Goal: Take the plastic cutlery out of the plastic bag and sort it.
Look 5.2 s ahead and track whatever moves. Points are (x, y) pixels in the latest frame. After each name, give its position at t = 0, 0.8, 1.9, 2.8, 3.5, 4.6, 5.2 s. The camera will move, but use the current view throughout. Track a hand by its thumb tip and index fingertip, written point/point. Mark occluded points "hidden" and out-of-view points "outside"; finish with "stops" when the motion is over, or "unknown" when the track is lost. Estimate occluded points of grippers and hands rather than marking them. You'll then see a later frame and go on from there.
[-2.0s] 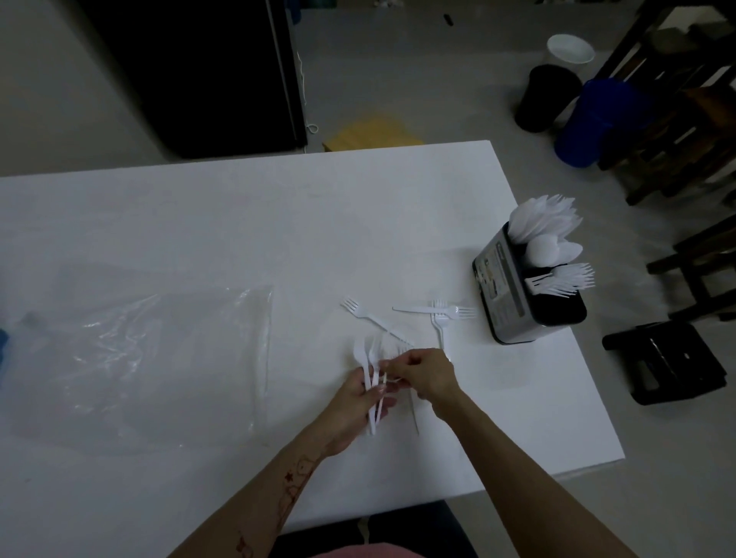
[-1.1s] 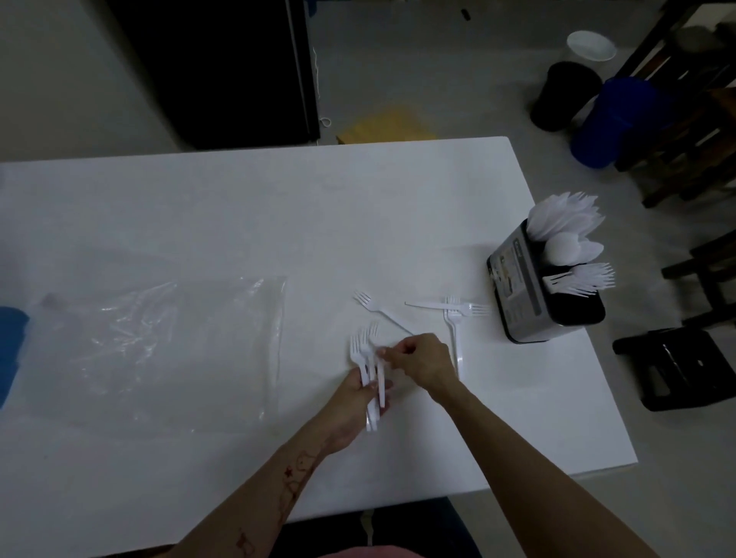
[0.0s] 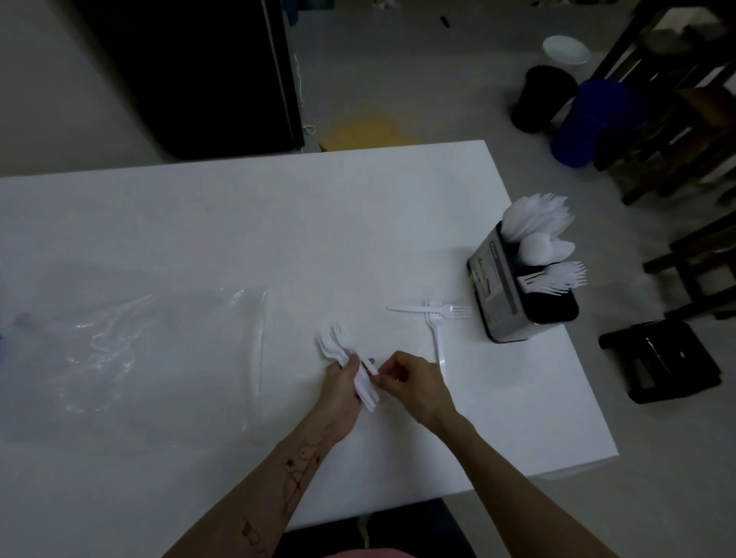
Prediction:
bunch of white plastic forks: (348, 370) (369, 365) (377, 372) (350, 371) (403, 349) (553, 239) (542, 277)
white plastic fork: (437, 338) (437, 345) (419, 354) (363, 365) hidden hidden hidden
white plastic fork: (428, 309) (428, 309) (428, 309) (406, 326) (430, 344) hidden hidden
left hand: (359, 359)/(370, 361) (378, 369)/(378, 359) (386, 381)/(391, 374) (357, 380)/(362, 373) (417, 358)/(421, 343) (563, 262)/(558, 260) (533, 288)/(528, 253)
right hand: (373, 376)/(381, 379) (434, 347)/(442, 360) (416, 351)/(425, 366) (414, 317)/(418, 331) (416, 333)/(426, 345) (575, 245)/(583, 230) (569, 285)/(550, 255)

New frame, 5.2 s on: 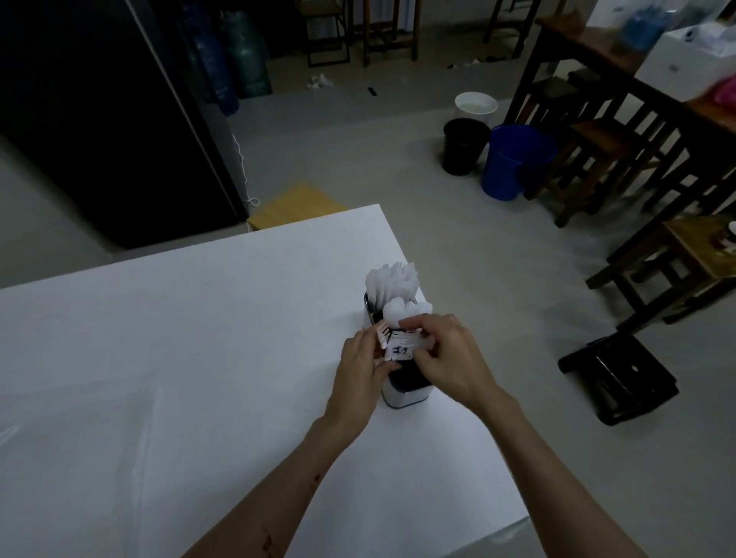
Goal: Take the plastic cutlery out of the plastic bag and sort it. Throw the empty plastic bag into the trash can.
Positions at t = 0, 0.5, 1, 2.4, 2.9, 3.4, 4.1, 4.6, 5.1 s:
bunch of white plastic forks: (403, 343) (413, 341) (409, 326) (246, 238) (246, 238) (246, 238) (246, 238) (246, 238) hidden
metal cutlery holder with black rim: (403, 370) (403, 370) (401, 341) (263, 270) stops
clear plastic bag: (71, 466) (71, 466) (71, 466) (71, 466) (123, 462) (284, 406) (237, 418) (345, 348) (538, 325)
left hand: (393, 356)/(384, 322) (360, 358)/(362, 328) (336, 273)/(362, 273) (100, 415)/(103, 398) outside/(18, 519) (150, 511)/(145, 466) (117, 477)/(91, 468) (284, 409)/(283, 386) (535, 345)/(539, 337)
right hand: (423, 350)/(403, 322) (408, 394)/(448, 341) (389, 376)/(429, 336) (219, 390)/(217, 372) (96, 499)/(138, 477) (256, 429)/(268, 410) (163, 446)/(177, 416) (310, 389)/(315, 385) (564, 344)/(564, 348)

